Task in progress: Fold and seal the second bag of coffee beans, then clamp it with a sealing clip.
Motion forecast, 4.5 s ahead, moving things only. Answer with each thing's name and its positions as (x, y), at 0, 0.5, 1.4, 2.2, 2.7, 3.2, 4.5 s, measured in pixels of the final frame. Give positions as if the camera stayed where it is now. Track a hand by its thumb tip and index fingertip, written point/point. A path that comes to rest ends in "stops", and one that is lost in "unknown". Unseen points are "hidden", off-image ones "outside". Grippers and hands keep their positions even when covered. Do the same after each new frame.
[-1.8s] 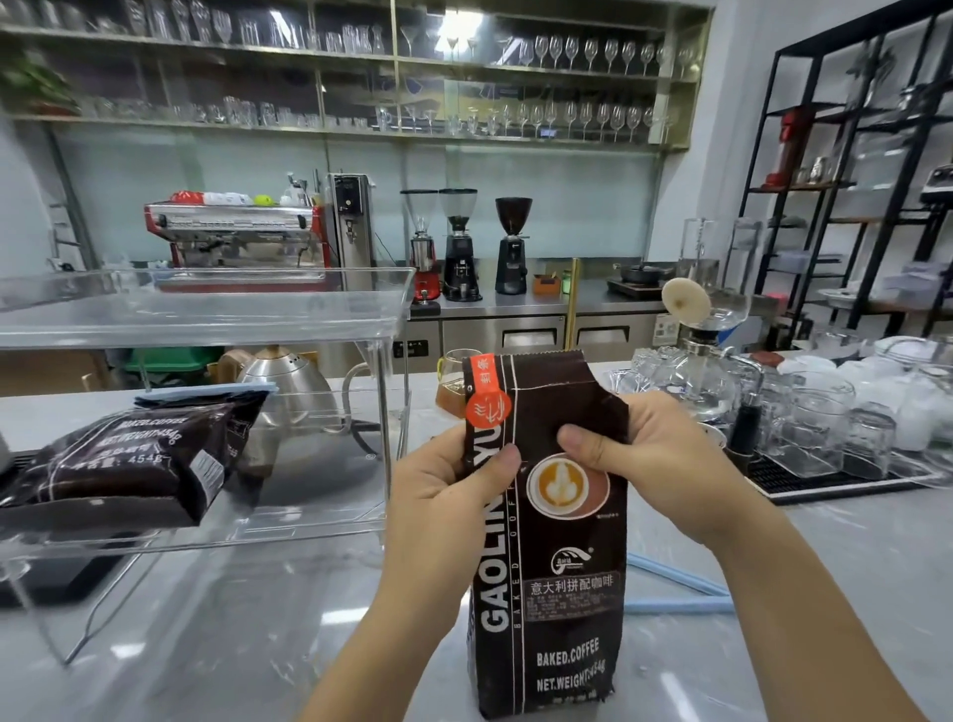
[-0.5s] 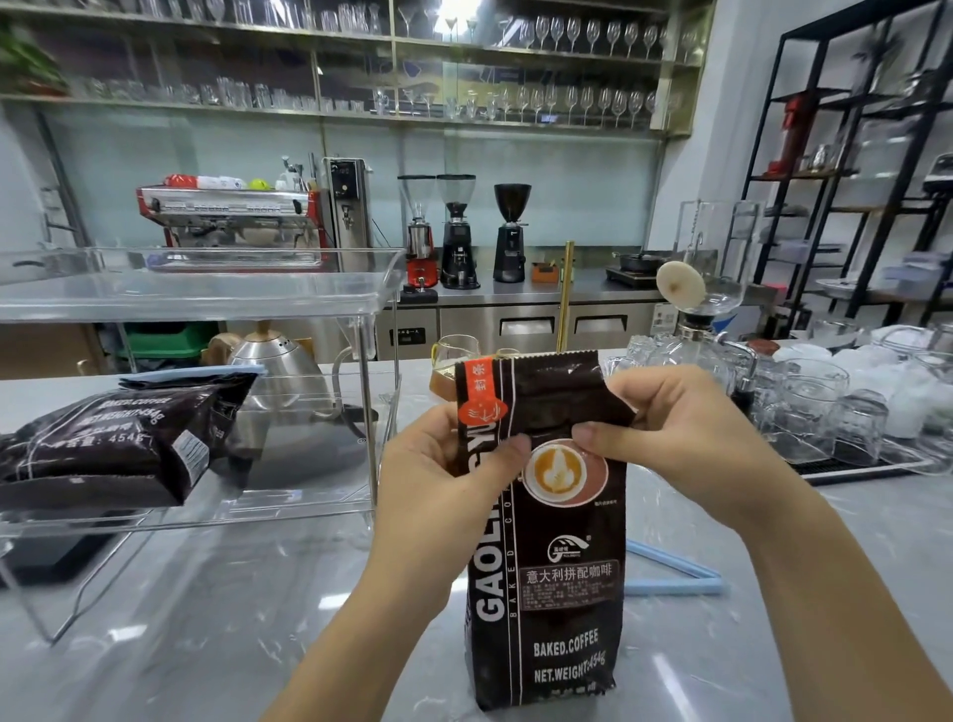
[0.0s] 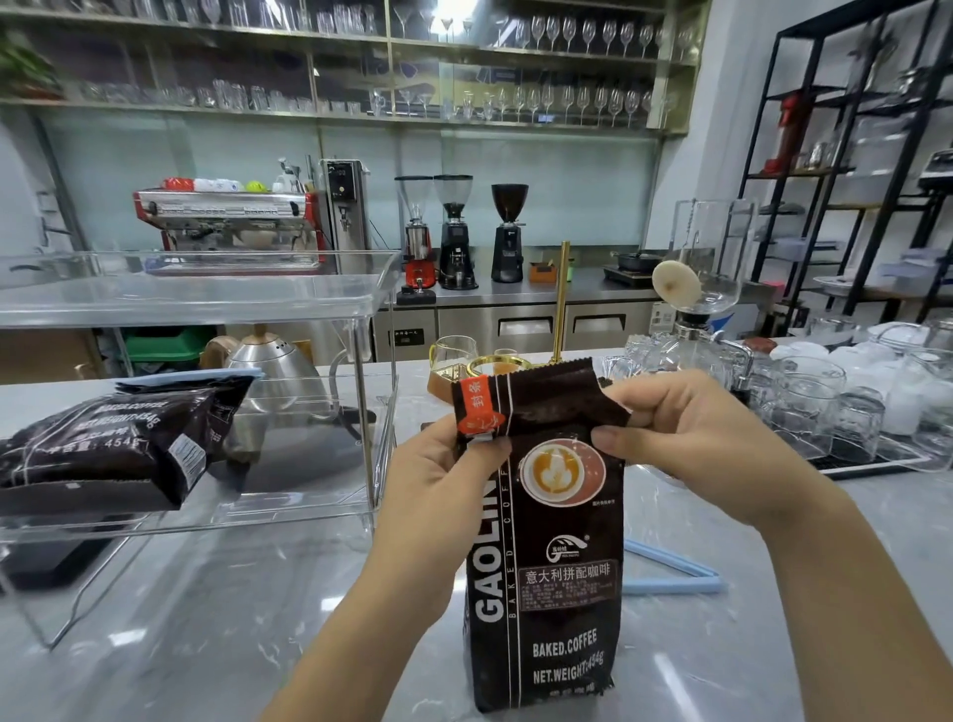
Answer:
dark brown coffee bean bag: (543, 534) (544, 536) (544, 558) (545, 571) (540, 570) (538, 577) (540, 584)
left hand: (505, 434)/(535, 415) (470, 430)/(523, 432) (485, 430)/(512, 431) (518, 440)/(525, 445) (479, 408)/(523, 428) (538, 462)/(533, 448) (556, 475)/(542, 456)
right hand: (595, 437)/(563, 418) (604, 433)/(568, 416) (582, 422)/(565, 435) (523, 454)/(541, 456) (572, 439)/(560, 445) (557, 439)/(551, 443) (567, 439)/(559, 444)

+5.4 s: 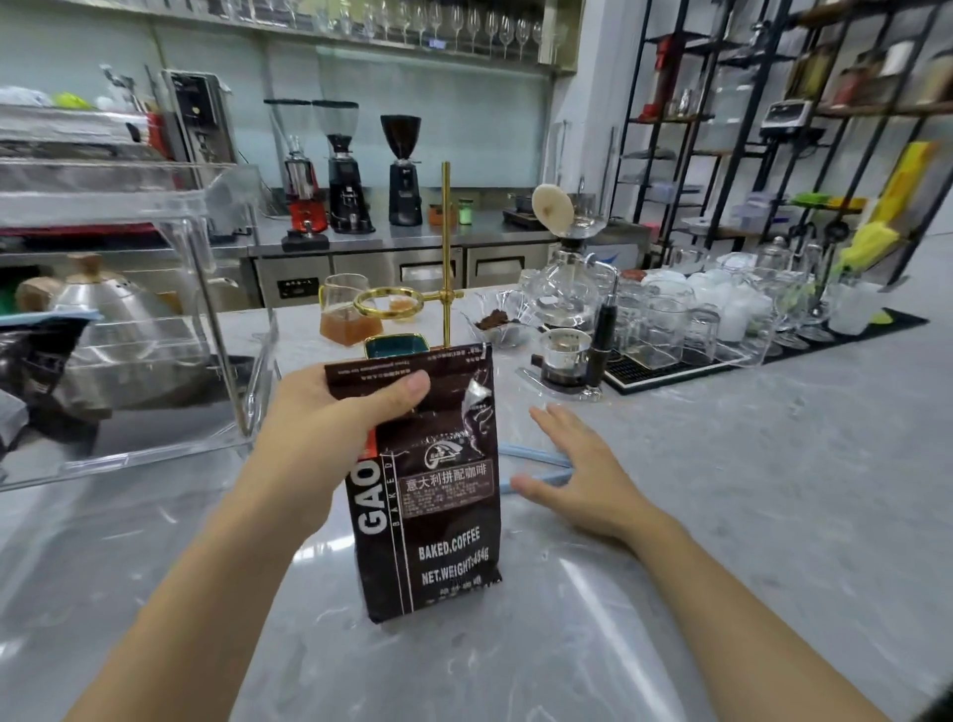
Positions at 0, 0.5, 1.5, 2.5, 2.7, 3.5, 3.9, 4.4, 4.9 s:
light blue sealing clip: (533, 467) (529, 460) (534, 360) (424, 301) (412, 307) (399, 327) (380, 335) (363, 323) (357, 337)
left hand: (424, 383)/(413, 372) (422, 382)/(412, 374) (424, 381)/(421, 377) (428, 385)/(425, 360) (428, 381)/(426, 356) (433, 390)/(426, 363) (440, 386)/(429, 363) (439, 384)/(433, 358) (447, 386)/(428, 359)
right hand: (513, 481)/(526, 409) (529, 479)/(535, 476) (563, 400)/(544, 384) (487, 359)/(467, 342) (476, 361)/(449, 334) (454, 372)/(432, 333) (436, 377)/(415, 339) (421, 380)/(414, 334) (418, 389)/(411, 326)

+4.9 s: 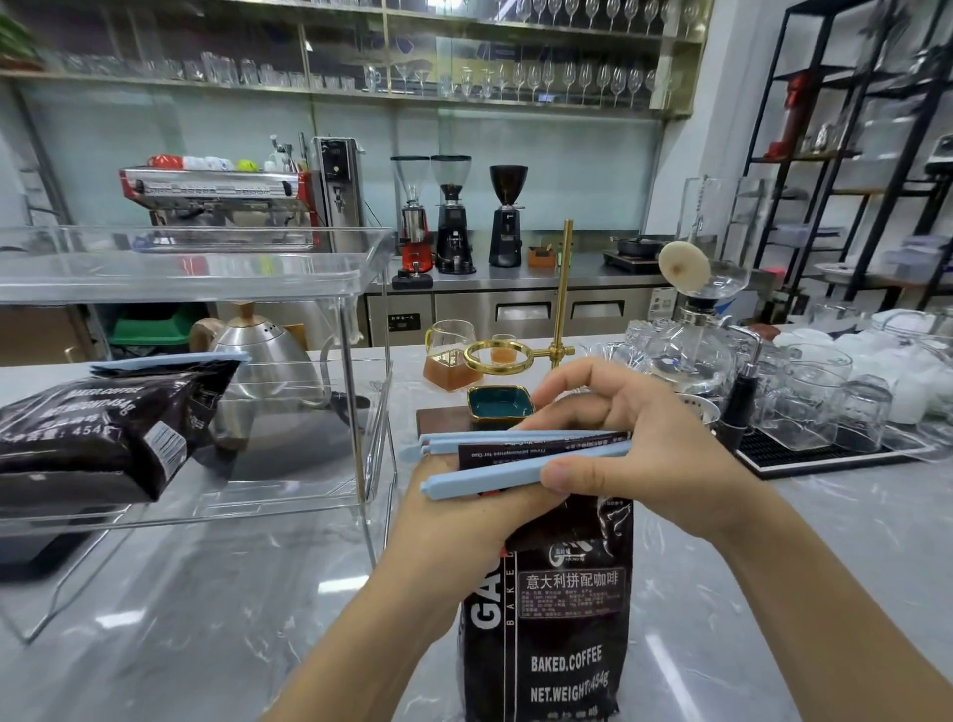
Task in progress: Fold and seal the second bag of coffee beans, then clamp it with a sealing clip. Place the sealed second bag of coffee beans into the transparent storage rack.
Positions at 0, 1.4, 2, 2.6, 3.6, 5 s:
dark brown coffee bean bag: (548, 582) (563, 566) (563, 568) (570, 570) outside (225, 600)
light blue sealing clip: (518, 462) (534, 432) (531, 436) (541, 435) (418, 488) (179, 423)
left hand: (572, 475)/(548, 436) (498, 423)/(512, 415) (489, 422)/(505, 421) (503, 429)/(524, 439) outside/(410, 708) outside/(141, 620)
right hand: (540, 475)/(535, 402) (547, 432)/(590, 397) (546, 433)/(584, 403) (558, 444)/(561, 424) (458, 539)/(461, 466) outside/(327, 616)

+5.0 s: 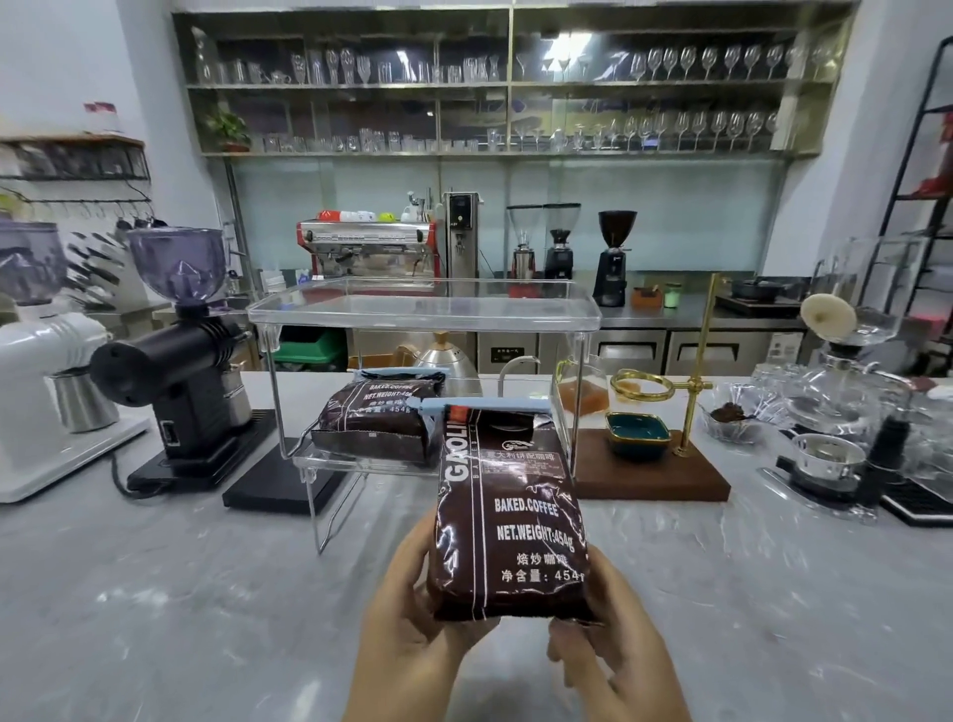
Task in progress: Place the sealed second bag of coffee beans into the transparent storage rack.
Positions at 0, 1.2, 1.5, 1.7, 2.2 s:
dark brown coffee bean bag: (509, 517) (497, 440) (507, 433) (506, 427) (501, 411)
light blue sealing clip: (482, 405) (497, 395) (496, 391) (497, 389) (491, 376)
left hand: (522, 608)/(477, 514) (481, 476)/(449, 411) (463, 482)/(472, 428) (445, 477)/(465, 431) (441, 481)/(466, 449)
right hand: (551, 628)/(561, 544) (529, 597)/(551, 487) (539, 549)/(536, 465) (553, 524)/(531, 459) (529, 528)/(526, 473)

